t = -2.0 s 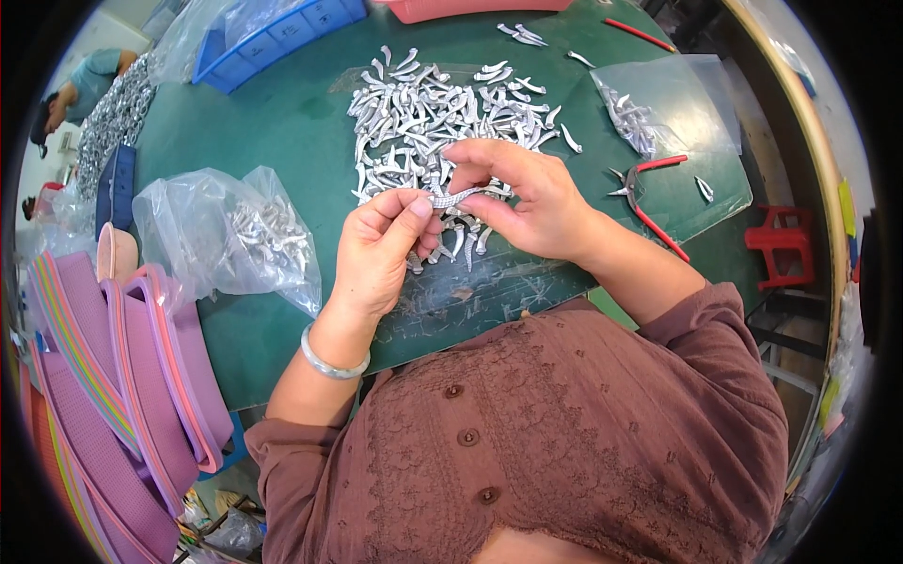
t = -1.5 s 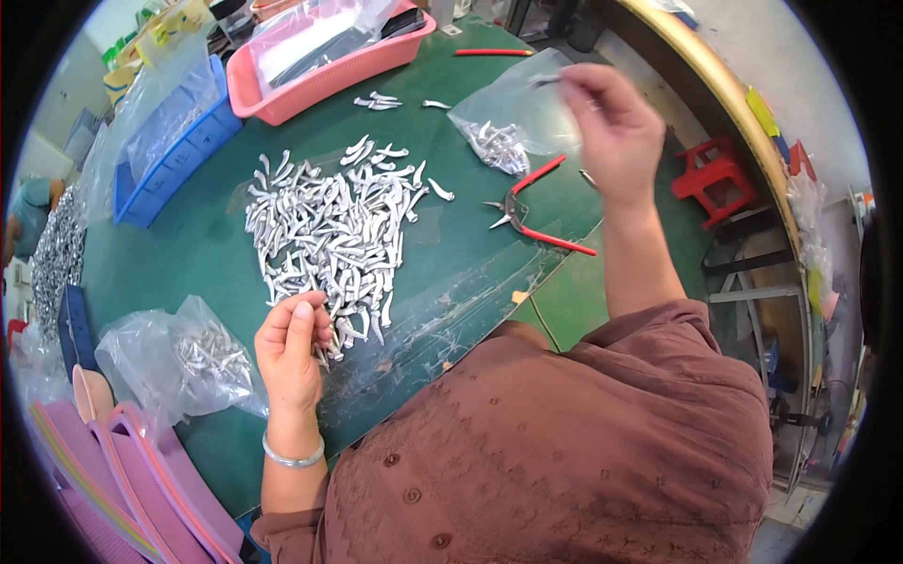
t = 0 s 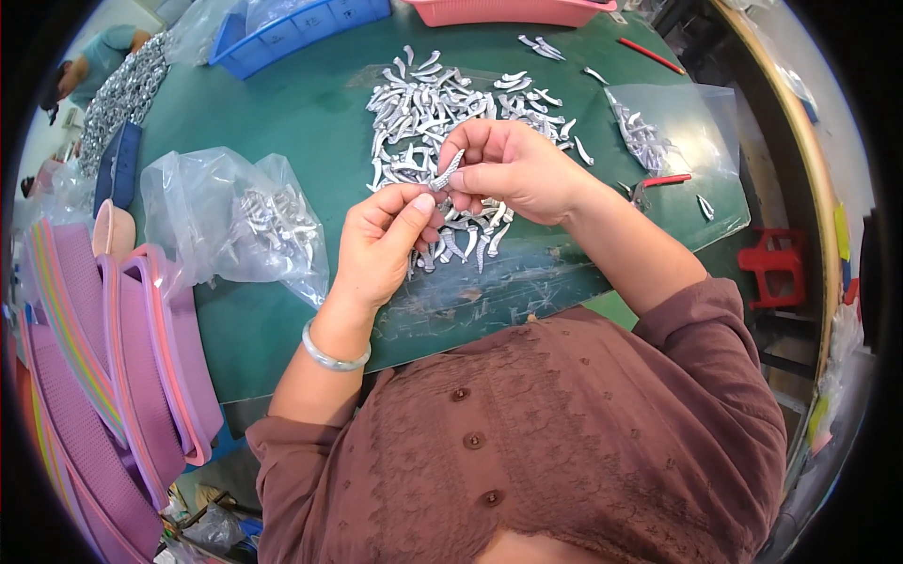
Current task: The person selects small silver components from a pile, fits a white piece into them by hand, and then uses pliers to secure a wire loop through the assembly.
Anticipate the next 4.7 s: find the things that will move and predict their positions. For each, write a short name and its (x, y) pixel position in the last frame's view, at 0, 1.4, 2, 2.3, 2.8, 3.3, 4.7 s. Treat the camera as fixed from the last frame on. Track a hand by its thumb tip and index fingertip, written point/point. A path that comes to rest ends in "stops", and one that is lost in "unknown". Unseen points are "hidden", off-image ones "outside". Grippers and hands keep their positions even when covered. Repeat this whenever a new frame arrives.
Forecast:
curved silver metal piece: (447, 172) (437, 192) (439, 195) (440, 195) (440, 195) (437, 187) (441, 187)
left hand: (420, 198)/(436, 196) (430, 207)/(427, 190) (434, 209)/(428, 194) (431, 209)/(429, 190) (437, 210)/(430, 194) (419, 199)/(421, 178) (422, 201)/(422, 177)
right hand: (454, 179)/(446, 174) (457, 194)/(451, 180) (455, 196)/(450, 183) (453, 197)/(448, 184) (453, 197)/(448, 185) (461, 186)/(448, 165) (461, 186)/(446, 154)

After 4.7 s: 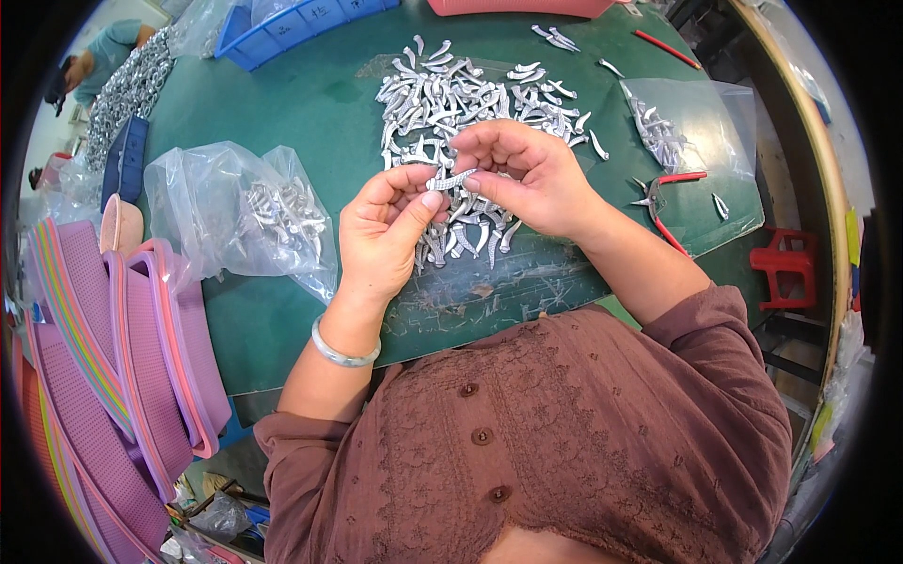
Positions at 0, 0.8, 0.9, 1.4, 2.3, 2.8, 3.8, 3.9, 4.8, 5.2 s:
curved silver metal piece: (451, 180) (440, 192) (440, 192) (439, 192) (448, 182) (451, 180) (452, 182) (452, 182) (456, 184) (439, 204)
left hand: (432, 195)/(432, 170) (415, 185)/(427, 167) (415, 185)/(427, 167) (414, 182)/(428, 168) (423, 187)/(427, 173) (428, 193)/(429, 177) (434, 198)/(434, 183) (437, 198)/(436, 186) (442, 203)/(440, 190) (417, 207)/(415, 191)
right hand: (472, 180)/(456, 147) (464, 207)/(448, 172) (463, 207)/(449, 171) (462, 208)/(446, 171) (471, 186)/(457, 152) (473, 179)/(457, 147) (473, 180)/(457, 149) (474, 179)/(456, 150) (477, 178)/(453, 149) (468, 204)/(458, 196)

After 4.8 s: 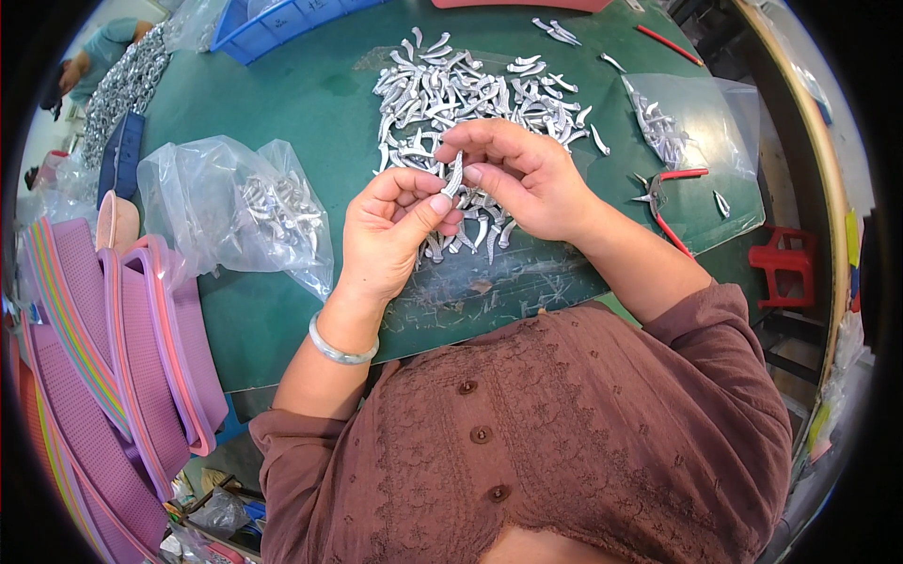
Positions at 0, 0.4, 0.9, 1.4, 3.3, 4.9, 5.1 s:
curved silver metal piece: (454, 178) (436, 199) (422, 270) (425, 268) (425, 262) (417, 274) (375, 281)
left hand: (440, 197)/(438, 184) (414, 201)/(412, 185) (399, 270)/(405, 255) (408, 275)/(407, 254) unknown
right hand: (476, 172)/(452, 142) (466, 198)/(456, 190) (450, 276)/(442, 269) (452, 274)/(444, 266) (453, 258)/(437, 243) (451, 270)/(434, 255) (455, 212)/(446, 202)

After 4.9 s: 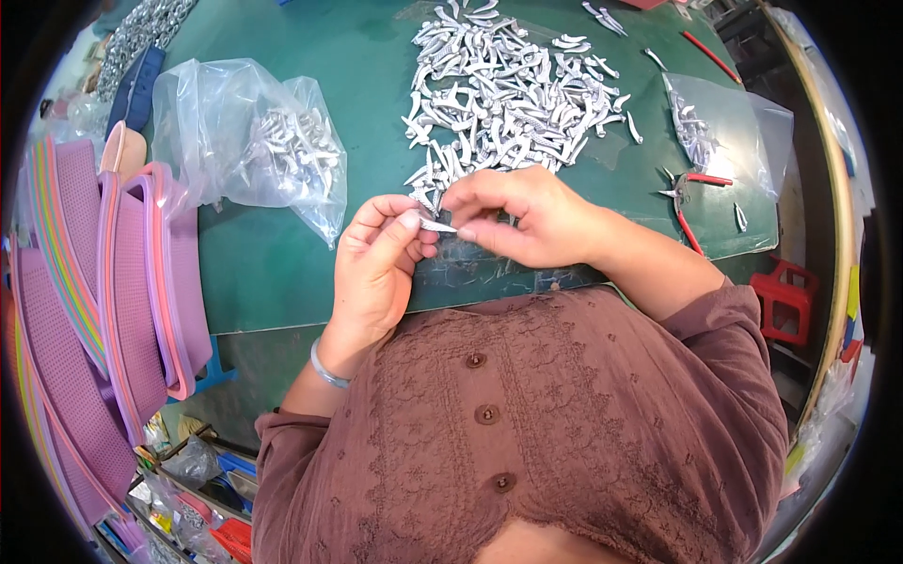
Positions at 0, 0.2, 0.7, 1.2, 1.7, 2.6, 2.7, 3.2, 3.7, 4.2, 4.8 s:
curved silver metal piece: (436, 226) (390, 228) hidden hidden hidden hidden hidden hidden hidden hidden (398, 213)
curved silver metal piece: hidden hidden hidden (455, 177) (452, 179) (452, 181) (451, 181) (453, 184) (452, 184) (451, 186) (401, 193)
left hand: (409, 213)/(414, 204) (383, 200)/(398, 189) (424, 172)/(415, 165) (427, 176)/(447, 186) (435, 187)/(451, 196) (437, 191)/(440, 176) (437, 191)/(440, 174) (429, 190)/(440, 175) (426, 186)/(438, 176) (425, 186)/(435, 178) (371, 176)/(394, 169)
right hand: (472, 227)/(457, 208) (484, 169)/(477, 156) (480, 174)/(474, 159) (477, 175)/(470, 162) (480, 176)/(471, 166) (478, 185)/(470, 171) (477, 185)/(470, 172) (477, 185)/(467, 156) (485, 186)/(463, 147) (484, 187)/(462, 146) (481, 210)/(469, 201)

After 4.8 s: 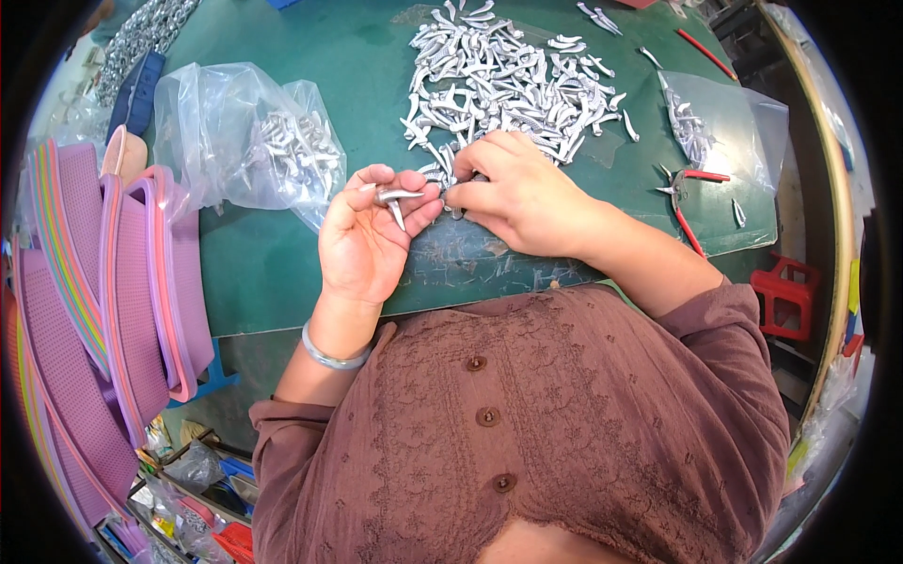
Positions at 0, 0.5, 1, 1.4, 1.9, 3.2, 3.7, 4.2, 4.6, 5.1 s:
curved silver metal piece: (397, 214) (402, 240) hidden hidden hidden hidden hidden hidden hidden hidden
curved silver metal piece: hidden hidden (453, 196) (454, 190) (453, 191) (447, 183) (448, 182) (448, 182) (414, 183) (395, 225)
left hand: (369, 178)/(392, 171) (411, 195)/(424, 195) (428, 203)/(441, 209) (438, 201)/(450, 206) (437, 194)/(447, 205) (433, 197)/(430, 175) (431, 195)/(428, 173) unknown
right hand: (479, 210)/(466, 201) (476, 210)/(469, 199) (472, 193)/(467, 184) (476, 189)/(471, 180) (474, 192)/(471, 180) (477, 179)/(462, 164) (484, 170)/(461, 159) (483, 177)/(460, 158) (481, 178)/(465, 163) (466, 194)/(462, 182)

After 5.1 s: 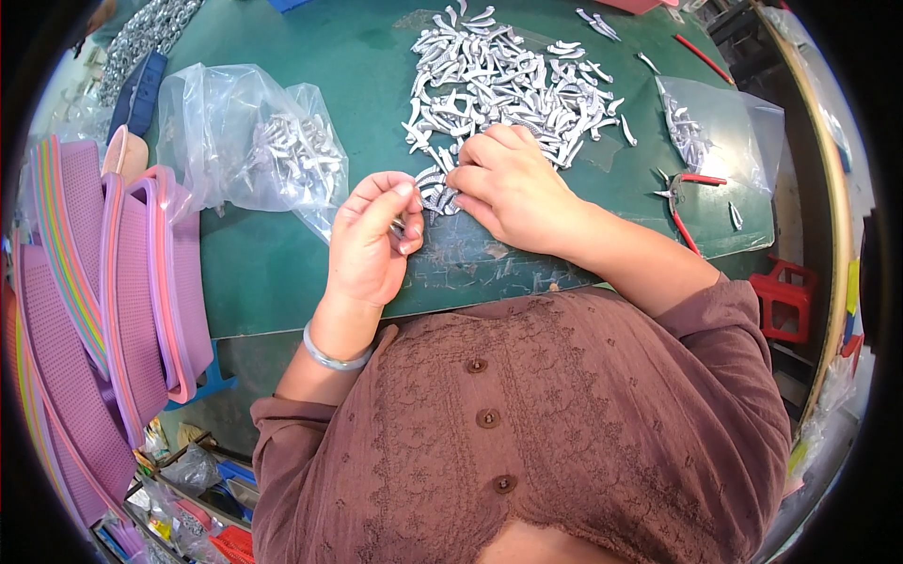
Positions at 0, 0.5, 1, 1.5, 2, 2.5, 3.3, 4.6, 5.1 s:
left hand: (399, 184)/(407, 183) (451, 208)/(448, 194) (444, 196)/(448, 180) (442, 199)/(443, 174) (419, 191)/(435, 182) (423, 194)/(436, 184) unknown

